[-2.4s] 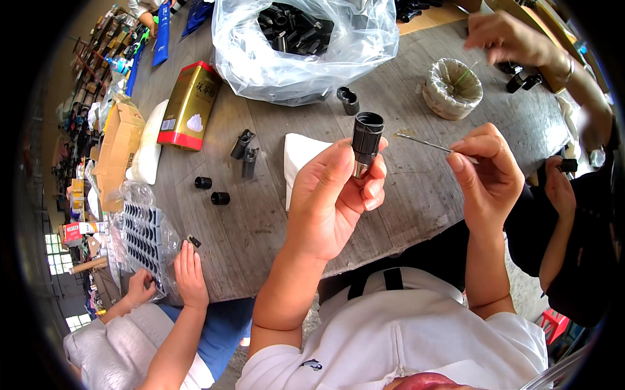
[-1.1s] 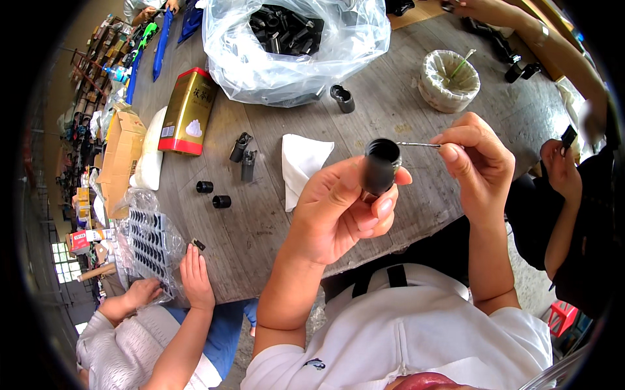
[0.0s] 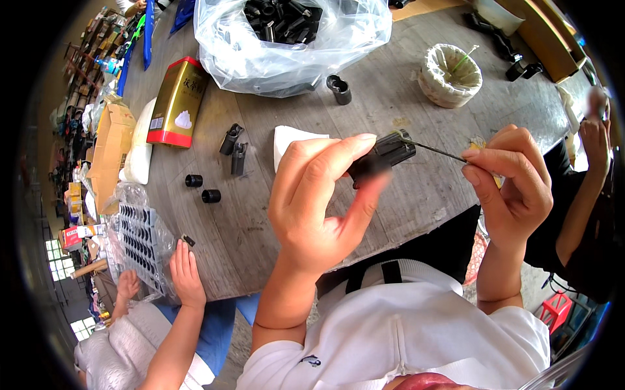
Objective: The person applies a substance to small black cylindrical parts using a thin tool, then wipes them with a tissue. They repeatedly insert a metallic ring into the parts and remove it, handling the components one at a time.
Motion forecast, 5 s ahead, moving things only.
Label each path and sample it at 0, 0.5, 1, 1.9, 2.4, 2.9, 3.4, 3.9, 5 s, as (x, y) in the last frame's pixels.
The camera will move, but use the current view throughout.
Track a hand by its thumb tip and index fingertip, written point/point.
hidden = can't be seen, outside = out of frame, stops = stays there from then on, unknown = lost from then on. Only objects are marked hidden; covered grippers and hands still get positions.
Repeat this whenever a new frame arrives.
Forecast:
black cylindrical part with chrome end: (382, 157) (378, 158) (380, 159) (376, 146) (375, 150) (380, 155) (380, 156) (383, 155) (351, 131)
thin metal applicator tool: (441, 152) (434, 161) (432, 160) (489, 149) (478, 82) (465, 85) (469, 81) (475, 81) (473, 89)
left hand: (380, 172)/(362, 141) (377, 170)/(358, 138) (381, 174)/(359, 140) (362, 159)/(359, 133) (377, 168)/(358, 138) (380, 172)/(363, 142) (383, 173)/(366, 142) (385, 172)/(368, 141) (346, 148)/(333, 125)
right hand: (462, 166)/(474, 153) (454, 176)/(463, 168) (453, 169)/(460, 175) (501, 159)/(497, 163) (491, 93)/(501, 95) (477, 90)/(486, 92) (484, 88)/(497, 96) (488, 89)/(488, 108) (469, 84)/(474, 91)

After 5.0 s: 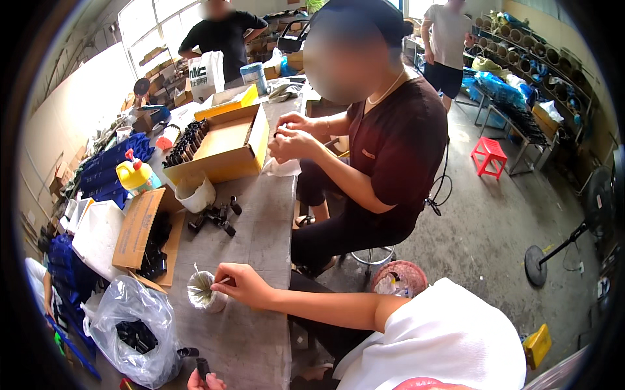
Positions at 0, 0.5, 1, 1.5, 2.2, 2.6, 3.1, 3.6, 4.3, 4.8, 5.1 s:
black cylindrical part with chrome end: (203, 369) (209, 369) (212, 364) (210, 365) (210, 368) (209, 368) (206, 367) outside outside hidden outside
thin metal applicator tool: (217, 284) (218, 281) (212, 274) (226, 348) (222, 351) (226, 351) hidden hidden hidden hidden hidden
left hand: (207, 377)/(197, 372) (214, 374)/(202, 368) (215, 371)/(209, 364) (212, 372)/(211, 366) (219, 370)/(206, 371) (216, 372)/(206, 371) (210, 374)/(204, 368) outside outside unknown
right hand: (212, 287)/(219, 282) (217, 282)/(225, 278) (222, 276)/(225, 274) (236, 347)/(230, 340) (233, 349)/(233, 345) (235, 349)/(243, 347) (230, 327)/(235, 326) (215, 289)/(213, 284) outside outside outside

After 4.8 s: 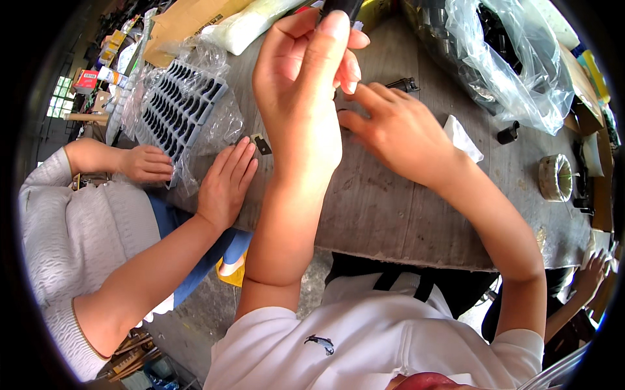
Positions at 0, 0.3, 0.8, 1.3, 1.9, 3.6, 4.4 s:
black cylindrical part with chrome end: (340, 10) (414, 43) (474, 131) (471, 139) (471, 152) (472, 136) (480, 161)
short black cylindrical sleeve: (391, 111) (414, 104) (525, 131) (512, 135) (513, 144) (511, 144) (516, 161)
left hand: (321, 20)/(336, 19) (415, 67)/(392, 38) (463, 155)/(461, 107) (461, 157)/(468, 117) (462, 169)/(469, 126) (489, 162)/(465, 139) (484, 185)/(462, 160)
right hand: (370, 131)/(361, 122) (421, 124)/(427, 109) (519, 166)/(532, 122) (504, 175)/(516, 131) (498, 180)/(510, 135) (491, 161)/(516, 132) (505, 194)/(504, 174)

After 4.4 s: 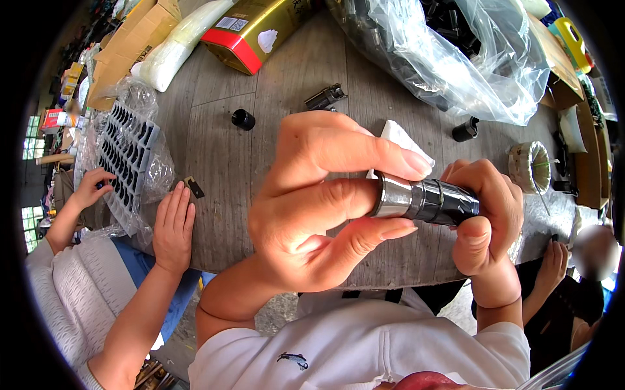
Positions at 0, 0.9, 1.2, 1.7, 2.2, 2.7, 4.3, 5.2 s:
black cylindrical part with chrome end: (408, 199) (397, 184) (393, 179) (392, 178) (401, 189) (396, 181) (401, 157) (422, 178)
short black cylindrical sleeve: (456, 205) (447, 190) (444, 194) (435, 195) (441, 201) (439, 191) (432, 193) (428, 234)
left hand: (408, 237)/(380, 204) (405, 232)/(387, 174) (405, 229)/(382, 168) (392, 217)/(387, 184) (403, 242)/(394, 197) (401, 228)/(383, 182) (425, 240)/(401, 112) (421, 258)/(429, 180)
right hand: (438, 247)/(451, 200) (422, 250)/(448, 171) (413, 217)/(448, 168) (427, 202)/(447, 192) (419, 248)/(452, 199) (433, 224)/(443, 186) (415, 200)/(448, 179) (418, 270)/(454, 126)

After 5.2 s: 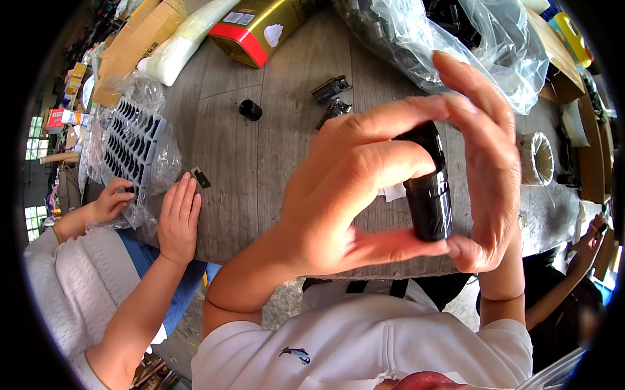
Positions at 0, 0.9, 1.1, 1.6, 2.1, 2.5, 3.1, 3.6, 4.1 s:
black cylindrical part with chrome end: (423, 156) (437, 191) (430, 165) (441, 170) (454, 181) (455, 189) (435, 186) (436, 189) (422, 162)
short black cylindrical sleeve: (431, 212) (434, 224) (400, 192) (390, 166) (408, 207) (430, 227) (431, 226) (428, 228) (422, 214)
left hand: (425, 241)/(429, 155) (437, 252)/(443, 174) (372, 230)/(422, 143) (341, 143)/(447, 141) (379, 219)/(448, 145) (414, 283)/(440, 122) (419, 270)/(438, 135) (421, 279)/(440, 144) (412, 275)/(404, 85)
right hand: (422, 250)/(450, 103) (419, 285)/(421, 151) (439, 308)/(434, 134) (461, 222)/(465, 146) (498, 205)/(444, 149) (512, 183)/(442, 164) (452, 298)/(432, 115) (431, 255)/(450, 167) (421, 252)/(436, 137)

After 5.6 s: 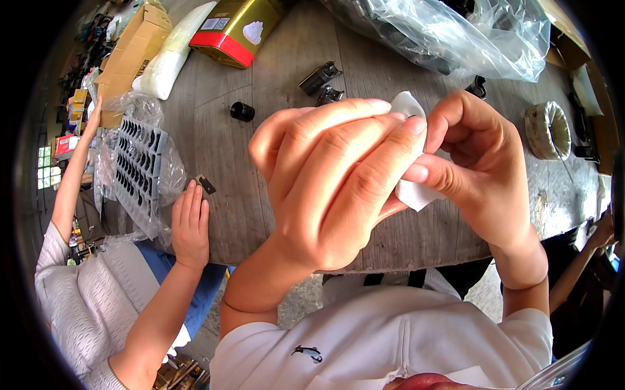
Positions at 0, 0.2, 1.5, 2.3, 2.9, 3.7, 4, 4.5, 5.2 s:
black cylindrical part with chrome end: hidden (402, 184) (415, 186) (413, 187) (363, 123) (420, 175) (416, 171) (410, 186) (434, 195)
short black cylindrical sleeve: hidden hidden (415, 229) (412, 238) (372, 190) (416, 214) (415, 202) (413, 208) (421, 236)
white tissue: (414, 156) (424, 179) (450, 164) (460, 149) (440, 156) (460, 158) (455, 162) (438, 179) (401, 217)
left hand: (415, 183)/(410, 126) (411, 194)/(411, 129) (411, 266)/(404, 134) (399, 284)/(403, 141) (354, 312)/(328, 69) (412, 247)/(422, 143) (413, 209)/(414, 132) (410, 215)/(413, 133) (423, 241)/(430, 152)
right hand: (409, 174)/(431, 145) (424, 172)/(436, 143) (443, 237)/(447, 210) (495, 133)/(475, 119) (491, 150)/(456, 87) (463, 124)/(446, 111) (464, 158)/(455, 128) (437, 189)/(455, 150) (448, 236)/(459, 160)

